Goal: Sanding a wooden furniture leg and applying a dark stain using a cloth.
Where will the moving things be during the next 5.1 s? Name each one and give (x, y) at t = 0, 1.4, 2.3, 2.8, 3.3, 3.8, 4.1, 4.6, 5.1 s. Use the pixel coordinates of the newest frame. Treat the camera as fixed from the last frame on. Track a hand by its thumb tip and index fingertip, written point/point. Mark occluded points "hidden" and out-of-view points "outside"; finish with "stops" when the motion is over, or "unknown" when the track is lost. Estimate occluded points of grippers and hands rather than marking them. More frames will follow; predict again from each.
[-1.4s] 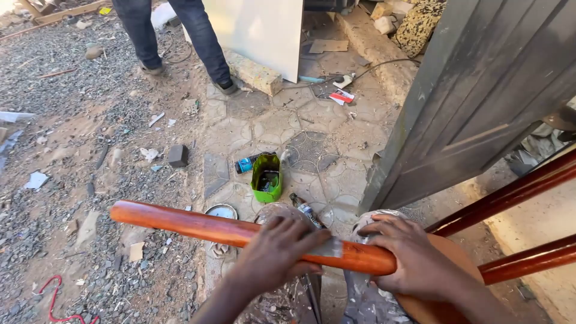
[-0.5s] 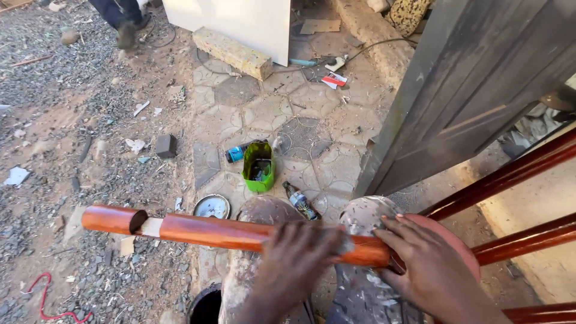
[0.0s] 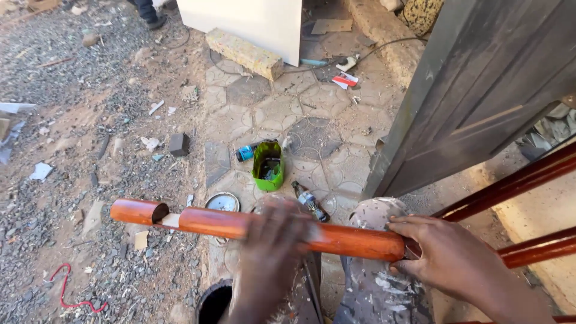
wooden furniture leg with round disc: (292, 234) (277, 239) (275, 233) (283, 233) (296, 239) (310, 253) (290, 251) (293, 253) (301, 250)
dark gray sandpaper piece: (306, 231) (355, 243) (339, 237) (351, 239) (265, 229) (270, 243) (318, 252) (281, 245) (282, 241)
left hand: (306, 241)/(308, 214) (355, 261)/(364, 230) (337, 257)/(352, 226) (349, 260)/(365, 229) (275, 258)/(268, 214) (281, 253)/(264, 225) (322, 270)/(313, 233) (278, 262)/(275, 228) (283, 251)/(276, 225)
right hand: (402, 271)/(396, 226) (400, 268)/(386, 227) (397, 267)/(385, 224) (425, 258)/(394, 225) (427, 273)/(401, 222) (378, 280)/(372, 225) (369, 276)/(367, 232) (366, 276)/(369, 234) (357, 264)/(370, 236)

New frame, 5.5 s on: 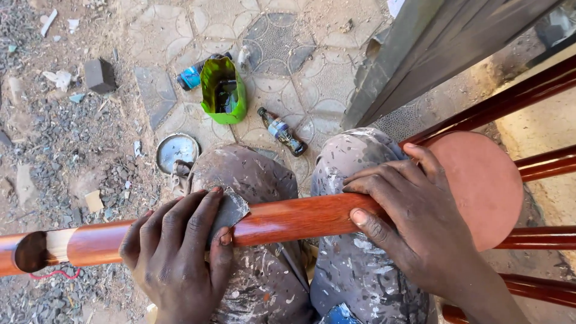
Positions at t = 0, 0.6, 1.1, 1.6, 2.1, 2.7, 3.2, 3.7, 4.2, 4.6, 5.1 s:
wooden furniture leg with round disc: (261, 223) (257, 236) (242, 240) (232, 246) (272, 252) (306, 256) (301, 259) (296, 279) (331, 275) (314, 232) (353, 219)
dark gray sandpaper piece: (228, 212) (236, 233) (354, 233) (359, 229) (277, 248) (307, 260) (451, 241) (433, 259) (282, 284) (355, 241) (314, 192)
left hand: (228, 226)/(216, 191) (239, 253)/(222, 212) (370, 259)/(397, 207) (405, 249)/(403, 200) (282, 271)/(273, 224) (296, 284)/(309, 240) (397, 273)/(466, 226) (397, 286)/(440, 240) (284, 290)/(299, 272) (350, 248)/(364, 217) (307, 204)/(308, 168)
right hand: (356, 212)/(352, 195) (366, 229)/(353, 200) (445, 165)/(428, 151) (510, 191)/(454, 170) (457, 275)/(509, 239) (457, 290)/(504, 288) (513, 297)/(505, 267) (502, 251)/(487, 229) (469, 273)/(494, 229) (361, 262)/(396, 211) (343, 232)/(354, 186)

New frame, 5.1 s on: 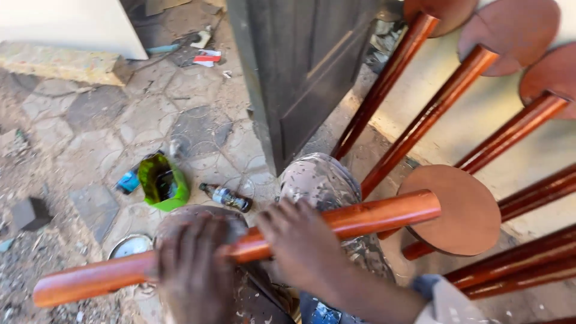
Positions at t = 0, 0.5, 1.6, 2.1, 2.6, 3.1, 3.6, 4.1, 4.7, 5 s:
wooden furniture leg with round disc: (270, 241) (276, 234) (283, 227) (285, 232) (280, 245) (273, 258) (232, 278) (211, 279) (182, 269) (190, 270)
dark gray sandpaper piece: (229, 232) (208, 231) hidden hidden hidden hidden outside (4, 303) outside outside
left hand: (227, 243)/(219, 217) (201, 238)/(207, 225) (212, 236)/(212, 220) (122, 269)/(112, 244) (62, 294)/(57, 275) (51, 315)/(45, 295) outside outside/(14, 294) outside (50, 313)/(20, 310)
right hand: (273, 256)/(264, 217) (274, 236)/(276, 221) (265, 252)/(275, 233) (255, 252)/(254, 229) (254, 268)/(241, 231) (255, 264)/(244, 234) (251, 290)/(248, 243) (114, 322)/(72, 288) (130, 310)/(126, 287) (146, 307)/(143, 290)

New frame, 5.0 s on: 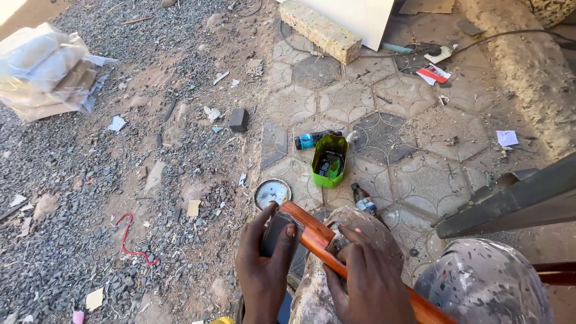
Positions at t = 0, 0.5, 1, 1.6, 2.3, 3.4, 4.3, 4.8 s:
wooden furniture leg with round disc: (400, 293) (411, 309) (413, 318) (407, 318) (365, 292) (364, 306) (341, 287) (294, 254)
dark gray sandpaper piece: (277, 234) (286, 239) (281, 228) (312, 254) (270, 268) (302, 274) (280, 277) (305, 254)
left hand: (294, 232)/(275, 210) (304, 234)/(304, 229) (296, 224)/(293, 215) (328, 261)/(327, 257) (268, 260)/(264, 248) (311, 272)/(317, 266) (295, 289)/(297, 279) (316, 262)/(309, 256)
right hand: (329, 276)/(342, 265) (331, 278)/(343, 271) (329, 277)/(338, 271) (337, 283)/(339, 274) (294, 275)/(317, 239) (320, 292)/(333, 230) (318, 291)/(336, 226) (325, 266)/(330, 228)

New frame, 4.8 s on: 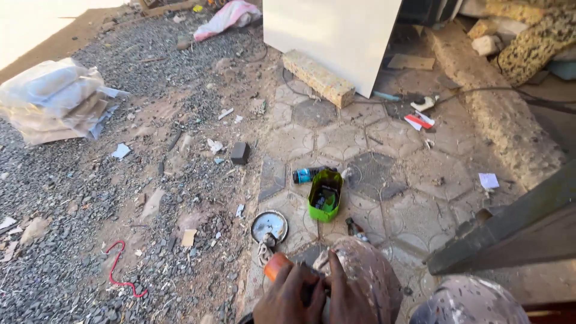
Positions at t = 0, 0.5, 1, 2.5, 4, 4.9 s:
wooden furniture leg with round disc: (297, 281) (307, 300) (316, 276) outside (343, 240) (364, 284)
dark gray sandpaper piece: (309, 279) (274, 317) (272, 298) (308, 280) (334, 293) (334, 293)
small stained cloth rag: (267, 248) (267, 248) (267, 248) (267, 248) (272, 232) (278, 311)
left hand: (319, 288)/(313, 282) (278, 322)/outside (264, 286)/(263, 277) (312, 287)/(312, 282) (274, 236)/(267, 234) outside
right hand: (326, 296)/(331, 257) outside/(313, 277) (288, 275)/(301, 254) (304, 221)/(270, 252) (333, 251)/(333, 246) (319, 270)/(312, 258)

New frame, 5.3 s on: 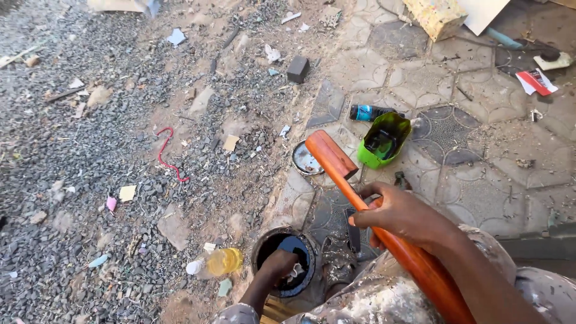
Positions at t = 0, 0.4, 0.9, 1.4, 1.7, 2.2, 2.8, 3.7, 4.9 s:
wooden furniture leg with round disc: (409, 254) (414, 268) (416, 279) (417, 281) (411, 283) (397, 275) (384, 247) (388, 236) (382, 243)
small stained cloth rag: (294, 270) (281, 264) (288, 262) (334, 206) (334, 202) (288, 134) (289, 192) (340, 199) (291, 131)
left hand: (296, 259)/(294, 270) (281, 251)/(283, 259) (289, 248)/(294, 255) (343, 204)/(354, 199) (336, 196)/(354, 192) (304, 132)/(302, 125) (315, 181)/(310, 167) (344, 206)/(360, 203) (299, 124)/(302, 119)
right hand: (356, 224)/(360, 196) (355, 225)/(356, 206) (360, 242)/(357, 224) (359, 245)/(357, 225) (355, 246)/(360, 220) (356, 250)/(362, 214) (360, 257)/(394, 225) (393, 258)/(398, 224) (375, 255)/(411, 201)

